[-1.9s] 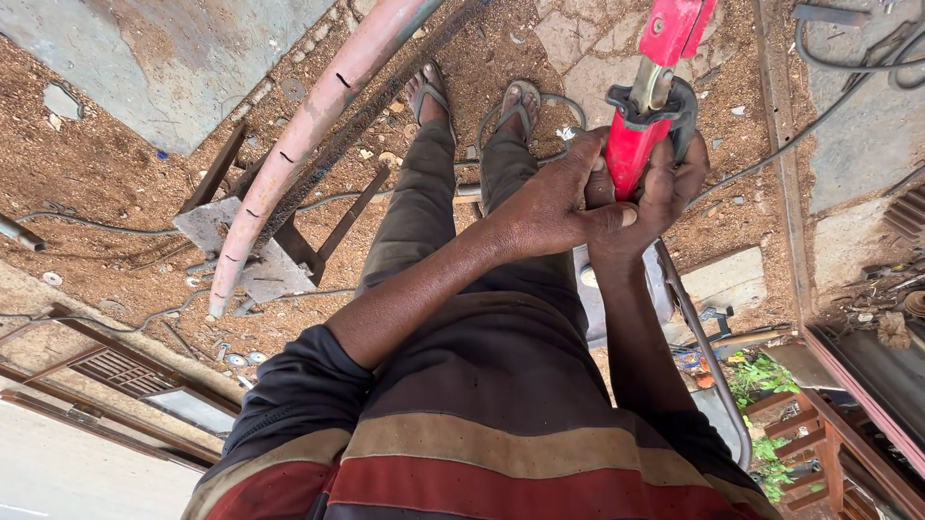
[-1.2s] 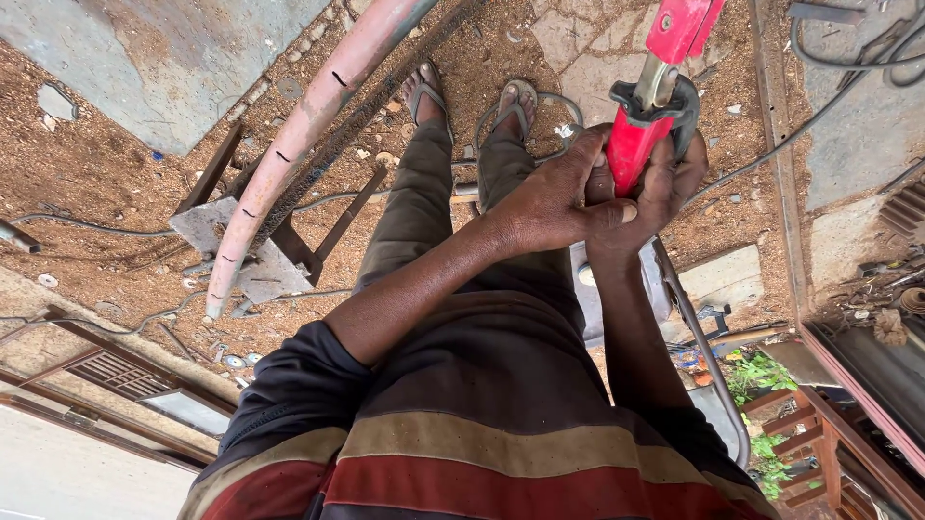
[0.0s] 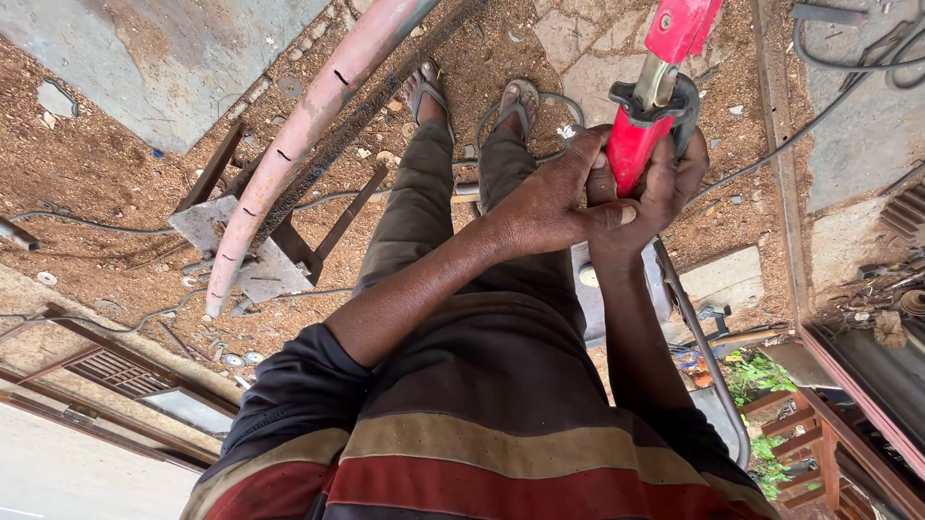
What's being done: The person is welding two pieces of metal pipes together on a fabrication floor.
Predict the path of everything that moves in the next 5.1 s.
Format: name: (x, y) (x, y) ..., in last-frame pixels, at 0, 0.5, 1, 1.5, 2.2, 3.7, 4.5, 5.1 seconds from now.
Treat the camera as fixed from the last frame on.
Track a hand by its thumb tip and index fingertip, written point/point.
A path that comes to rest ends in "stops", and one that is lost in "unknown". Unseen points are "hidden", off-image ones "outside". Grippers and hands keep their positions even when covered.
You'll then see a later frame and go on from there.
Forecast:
red welding electrode holder: (645, 108) (644, 106) (653, 113) (645, 106) (666, 147) (557, 154) (574, 176) (559, 164)
left hand: (631, 219)/(618, 128) (630, 215)/(618, 124) (636, 219)/(626, 128) (632, 214)/(617, 125) (675, 219)/(643, 125) (575, 243)/(547, 163) (590, 240)/(552, 159) (579, 235)/(541, 155)
right hand: (599, 162)/(664, 126) (601, 160)/(661, 125) (608, 161)/(672, 124) (603, 157)/(663, 122) (643, 174)/(699, 129) (536, 208)/(573, 164) (551, 207)/(594, 161) (536, 200)/(576, 157)

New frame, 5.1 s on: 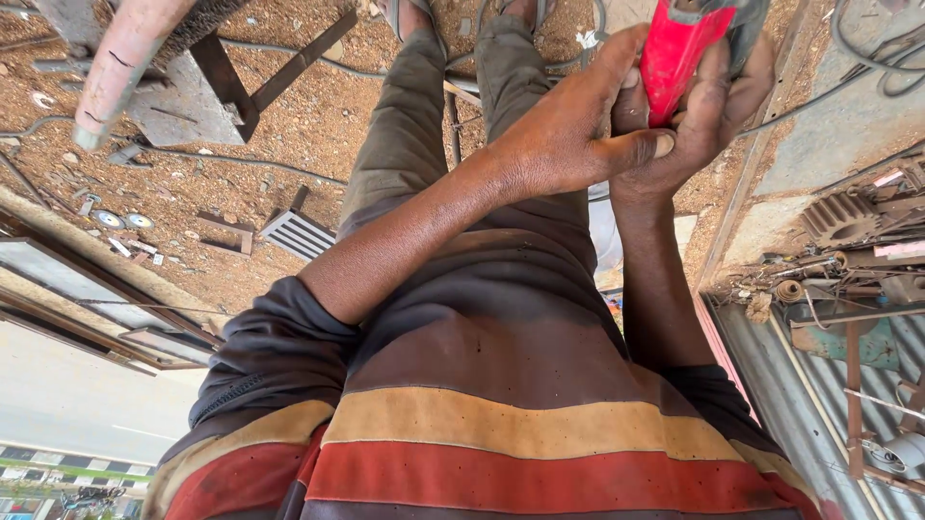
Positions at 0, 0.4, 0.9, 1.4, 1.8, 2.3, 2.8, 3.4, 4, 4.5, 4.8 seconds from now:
red welding electrode holder: (684, 40) (692, 18) (702, 21) (689, 10) (681, 12) (692, 10) (691, 9) (697, 14) (682, 10) (708, 20) (602, 77)
left hand: (662, 148)/(656, 23) (660, 155)/(657, 35) (662, 153)/(669, 33) (663, 148)/(652, 33) (652, 152)/(645, 38) (660, 153)/(655, 36) (663, 149)/(659, 30) (664, 152)/(661, 38) (653, 150)/(650, 34) (657, 145)/(657, 28) (597, 158)/(572, 39)
right hand: (636, 84)/(718, 35) (636, 92)/(714, 41) (642, 88)/(723, 42) (631, 83)/(715, 34) (622, 85)/(707, 40) (632, 84)/(713, 33) (628, 81)/(712, 30) (641, 84)/(720, 34) (627, 83)/(706, 37) (634, 85)/(719, 30) (564, 107)/(633, 41)

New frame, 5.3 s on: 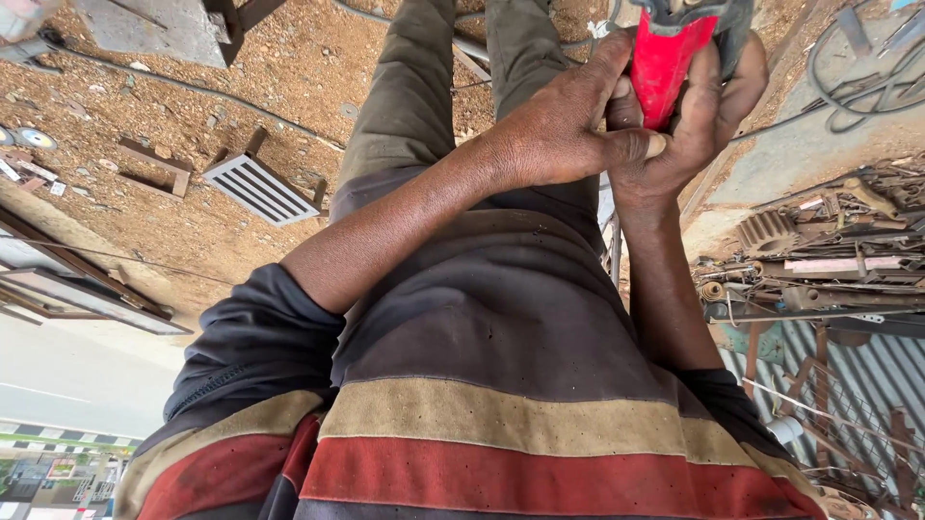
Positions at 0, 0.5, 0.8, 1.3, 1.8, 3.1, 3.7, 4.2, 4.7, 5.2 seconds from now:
red welding electrode holder: (672, 46) (674, 20) (677, 17) (678, 16) (670, 21) (682, 32) (666, 20) (662, 19) (675, 26) (666, 18)
left hand: (645, 146)/(634, 22) (650, 152)/(646, 53) (650, 153)/(648, 48) (648, 149)/(657, 41) (651, 155)/(646, 47) (647, 153)/(650, 48) (644, 147)/(638, 40) (639, 149)/(640, 43) (643, 153)/(645, 44) (643, 148)/(635, 38)

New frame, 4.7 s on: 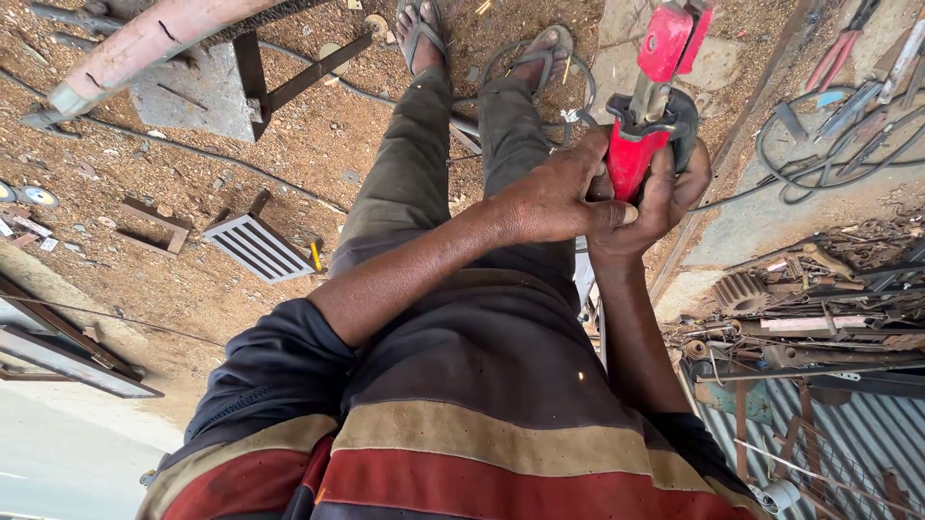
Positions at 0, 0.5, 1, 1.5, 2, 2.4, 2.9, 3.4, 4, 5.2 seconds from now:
red welding electrode holder: (643, 121) (636, 115) (628, 115) (654, 101) (587, 169) (546, 150) (523, 116) (520, 93) (535, 93) (537, 92)
left hand: (624, 219)/(620, 133) (624, 215)/(612, 127) (619, 215)/(610, 133) (629, 220)/(620, 132) (595, 200)/(573, 164) (568, 191)/(539, 122) (548, 191)/(509, 112) (545, 195)/(514, 115) (551, 194)/(517, 116) (555, 192)/(522, 111)
right hand: (601, 172)/(664, 140) (594, 162)/(658, 129) (591, 162)/(653, 130) (632, 166)/(645, 129) (549, 164)/(586, 139) (521, 155)/(558, 126) (508, 159)/(541, 115) (506, 151)/(540, 113) (516, 151)/(549, 113) (521, 143)/(553, 109)

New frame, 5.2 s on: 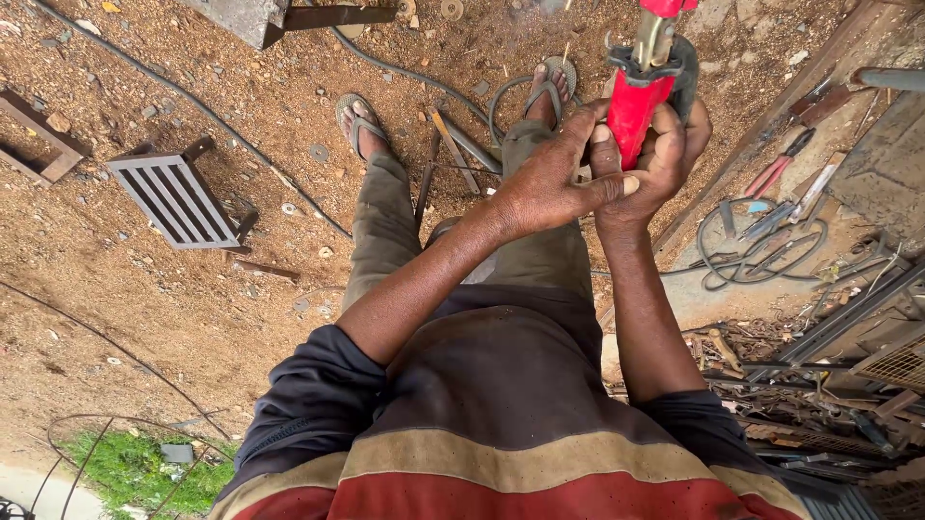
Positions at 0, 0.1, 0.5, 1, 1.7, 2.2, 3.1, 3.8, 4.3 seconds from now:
red welding electrode holder: (643, 75) (640, 70) (626, 67) stops

